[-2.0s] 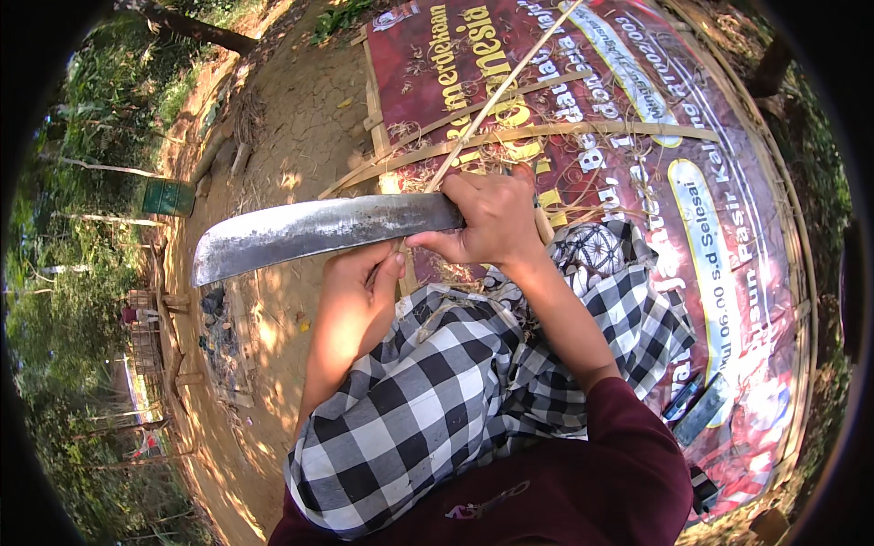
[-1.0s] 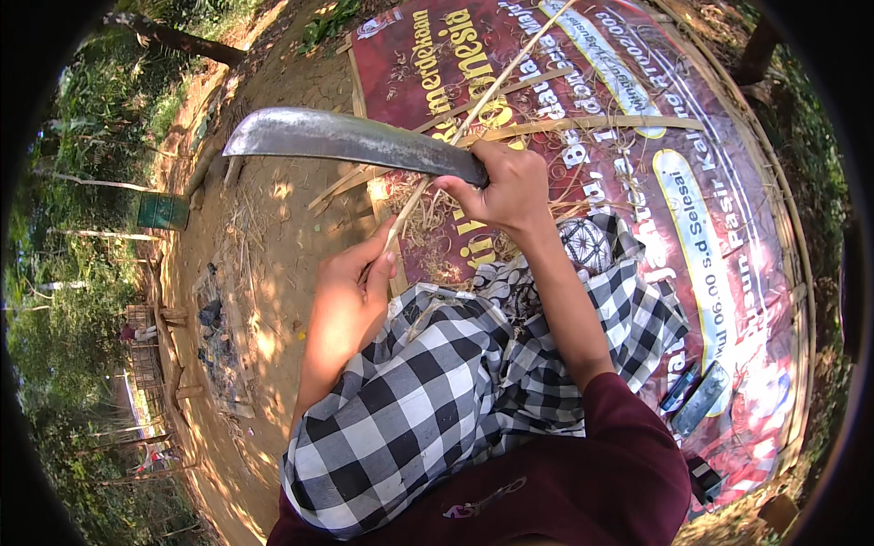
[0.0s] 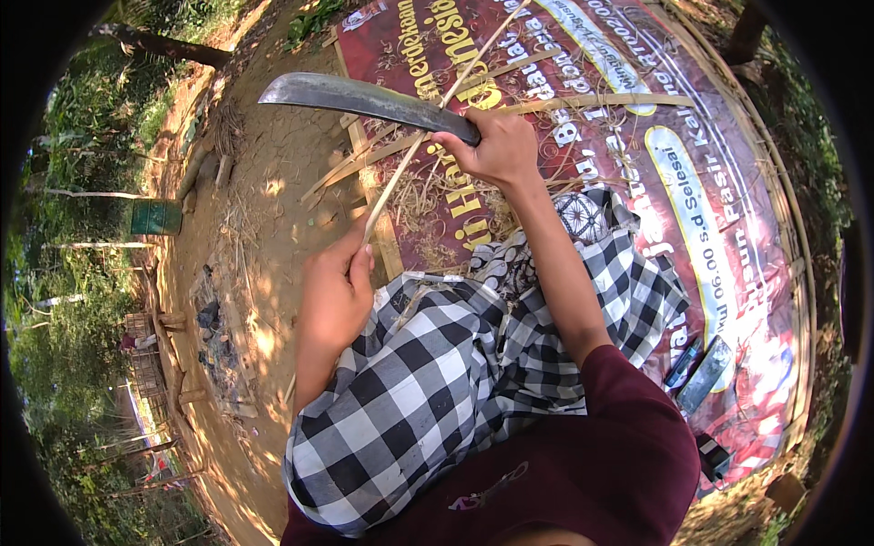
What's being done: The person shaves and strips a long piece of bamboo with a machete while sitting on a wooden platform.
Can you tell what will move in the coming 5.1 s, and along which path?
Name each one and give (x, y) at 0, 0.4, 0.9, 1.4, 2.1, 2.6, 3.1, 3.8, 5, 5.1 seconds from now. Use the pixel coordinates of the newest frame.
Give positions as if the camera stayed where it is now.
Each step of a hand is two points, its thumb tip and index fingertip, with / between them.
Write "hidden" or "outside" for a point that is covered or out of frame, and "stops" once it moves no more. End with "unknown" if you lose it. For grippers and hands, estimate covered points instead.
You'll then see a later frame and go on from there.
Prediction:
machete: (396, 106) (351, 209) (360, 196) (373, 191) (381, 165) (385, 157) (516, 49) (552, 56) (534, 42) (524, 29)
long thin bamboo strip: (421, 138) (402, 152) (410, 149) (409, 150) (405, 135) (412, 135) (401, 156) (315, 149) (299, 136) (292, 139)
left hand: (366, 251)/(368, 219) (348, 264)/(352, 233) (352, 263)/(354, 233) (345, 263)/(352, 229) (340, 267)/(343, 234) (340, 275)/(341, 243) (340, 274)/(338, 244) (316, 239)/(310, 216) (311, 226)/(298, 201) (307, 225)/(295, 201)
right hand: (429, 138)/(469, 135) (392, 214)/(431, 179) (401, 208)/(431, 169) (418, 203)/(446, 164) (423, 174)/(462, 148) (426, 171)/(467, 147) (526, 82)/(528, 115) (555, 85)/(537, 119) (544, 85)/(506, 116) (542, 85)/(499, 112)

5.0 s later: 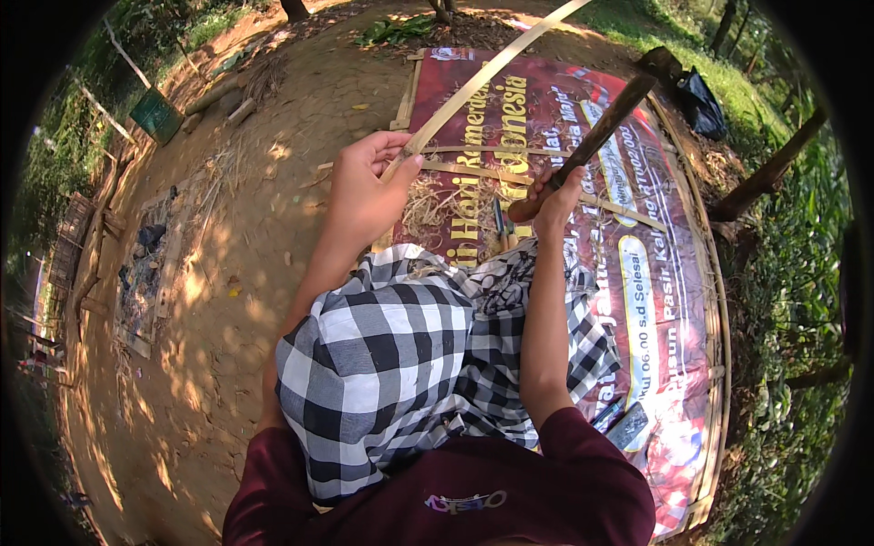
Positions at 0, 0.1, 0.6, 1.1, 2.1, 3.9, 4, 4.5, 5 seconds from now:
machete: (594, 139) (598, 129) (593, 138) (537, 126) (299, 220) (345, 214) (354, 202) (349, 204) (384, 165)
long thin bamboo strip: (457, 100) (454, 98) (447, 84) (372, 118) (334, 140) (377, 150) (383, 153) (391, 159) (399, 156)
left hand: (420, 159)/(413, 139) (418, 157)/(412, 137) (410, 157)/(400, 145) (357, 175)/(348, 166) (325, 213)/(325, 209) (357, 228)/(366, 225) (363, 224)/(375, 228) (373, 214)/(381, 217) (382, 219)/(391, 220)
right hand: (587, 167)/(549, 175) (591, 165)/(550, 170) (603, 166)/(527, 169) (552, 160)/(480, 174) (334, 234)/(369, 213) (369, 235)/(396, 223) (380, 225)/(406, 221) (381, 219)/(406, 216) (404, 201)/(423, 205)

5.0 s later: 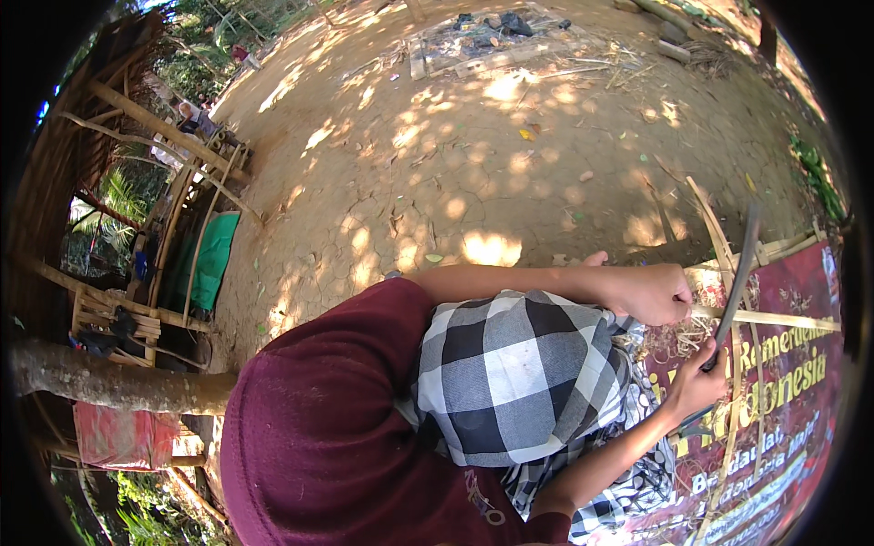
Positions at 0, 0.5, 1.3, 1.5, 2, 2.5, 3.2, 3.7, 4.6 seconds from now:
machete: (737, 289) (697, 268) (711, 287) (686, 284) (702, 292) (695, 289) (676, 287) (762, 340) (713, 297)
long thin bamboo strip: (754, 317) (744, 305) (751, 314) (748, 321) (753, 334) (746, 339) (749, 335) (745, 337) (745, 351)
left hand: (688, 319)/(688, 325) (675, 299)/(669, 314) (666, 302)/(665, 314) (662, 306)/(661, 317) (660, 313)/(658, 323) (654, 314)/(652, 324) (656, 309)/(655, 322) (657, 310)/(656, 323) (654, 316)/(651, 326)
right hand: (709, 332)/(706, 347) (682, 320)/(693, 347) (692, 331)/(700, 361) (684, 330)/(697, 360) (692, 336)/(703, 370) (687, 339)/(700, 367) (673, 335)/(694, 359) (731, 371)/(722, 390) (701, 347)/(708, 373)

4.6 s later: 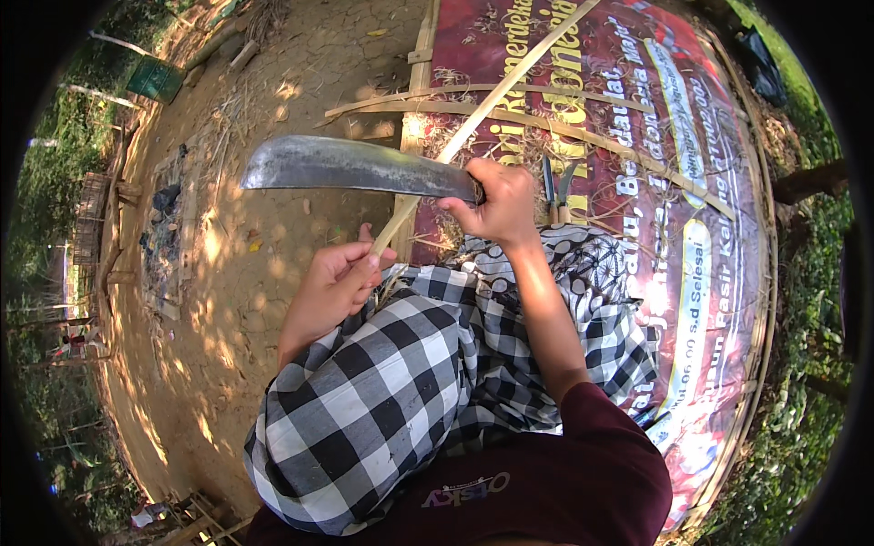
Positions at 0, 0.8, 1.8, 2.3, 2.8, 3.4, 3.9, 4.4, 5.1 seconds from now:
machete: (386, 171) (398, 152) (366, 203) (530, 86) (343, 208) (375, 162) (377, 169) (372, 180) (376, 178)
long thin bamboo strip: (462, 135) (453, 130) (426, 134) (401, 142) (421, 149) (433, 144) (446, 149) (451, 149) (431, 148)
left hand: (377, 256)/(395, 254) (369, 252)/(386, 252) (361, 241)/(379, 238) (350, 247)/(371, 249) (359, 254)/(377, 247) (365, 256)/(381, 244) (368, 259)/(384, 247) (371, 255)/(387, 246) (354, 263)/(371, 253)
right hand: (433, 200)/(476, 186) (440, 185)/(481, 179) (407, 219)/(462, 198) (520, 139)/(527, 158) (392, 230)/(440, 207) (413, 208)/(465, 194) (412, 212)/(461, 198) (416, 213)/(465, 200) (422, 195)/(462, 184)

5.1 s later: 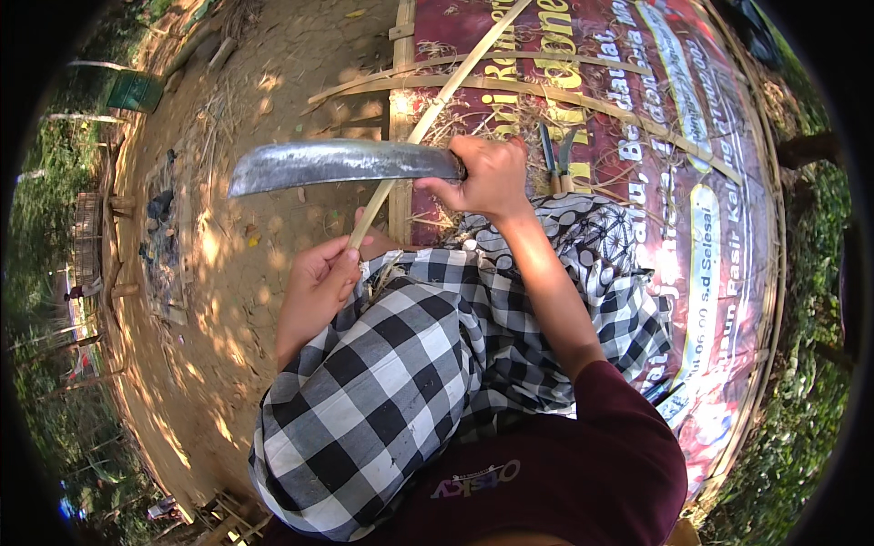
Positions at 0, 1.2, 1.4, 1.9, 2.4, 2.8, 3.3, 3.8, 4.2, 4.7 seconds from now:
machete: (369, 160) (669, 220) (652, 260) (556, 274) (545, 274) (535, 276) (538, 270) (546, 260) (548, 260) (524, 285)
long thin bamboo strip: (425, 123) (343, 106) (522, 197) (590, 274) (586, 275) (581, 275) (538, 316) (513, 334) (503, 341) (529, 327)
left hand: (353, 251)/(370, 239) (313, 148)/(315, 177) (508, 212)/(495, 237) (566, 302)/(559, 324) (557, 296)/(548, 321) (548, 302)/(538, 326) (496, 349)/(485, 378) (423, 407)/(412, 432) (365, 442)/(352, 462) (492, 367)/(505, 357)
right hand: (419, 174)/(461, 158) (657, 290)/(653, 302) (637, 323)/(630, 335) (575, 319)/(599, 328) (560, 314)/(591, 324) (553, 315)/(586, 325) (556, 311)/(586, 320) (557, 309)/(586, 320) (561, 308)/(589, 321) (545, 324)/(579, 328)

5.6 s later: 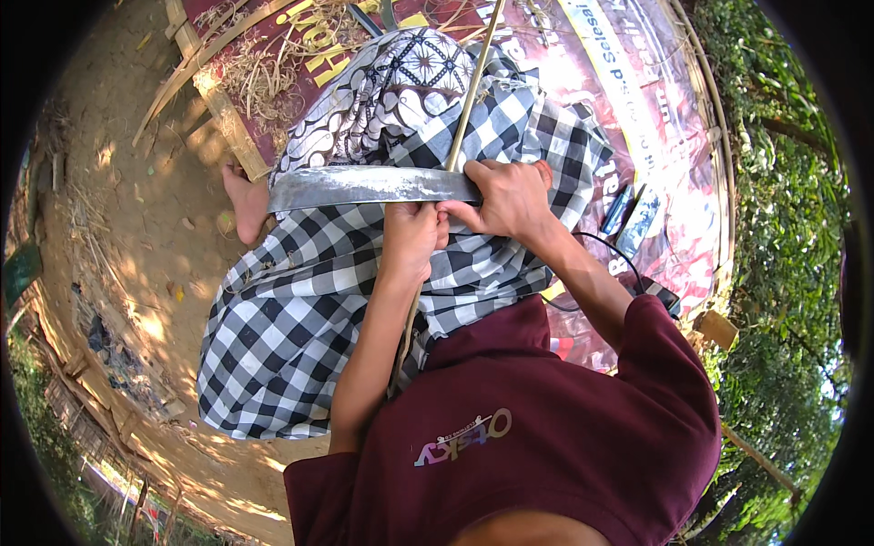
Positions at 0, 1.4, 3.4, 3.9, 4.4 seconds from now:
machete: (396, 184) (404, 147) (396, 156) (382, 215) (389, 186)
long thin bamboo strip: (453, 154) (430, 223) (416, 237) (444, 178) (453, 163)
left hand: (435, 188)/(441, 206) (391, 343)/(410, 354) (375, 351)/(393, 359) (428, 228)/(440, 242) (438, 209)/(451, 229)
right hand: (440, 207)/(481, 184) (453, 177)/(487, 168) (445, 189)/(480, 181) (426, 228)/(468, 201) (431, 209)/(474, 193)

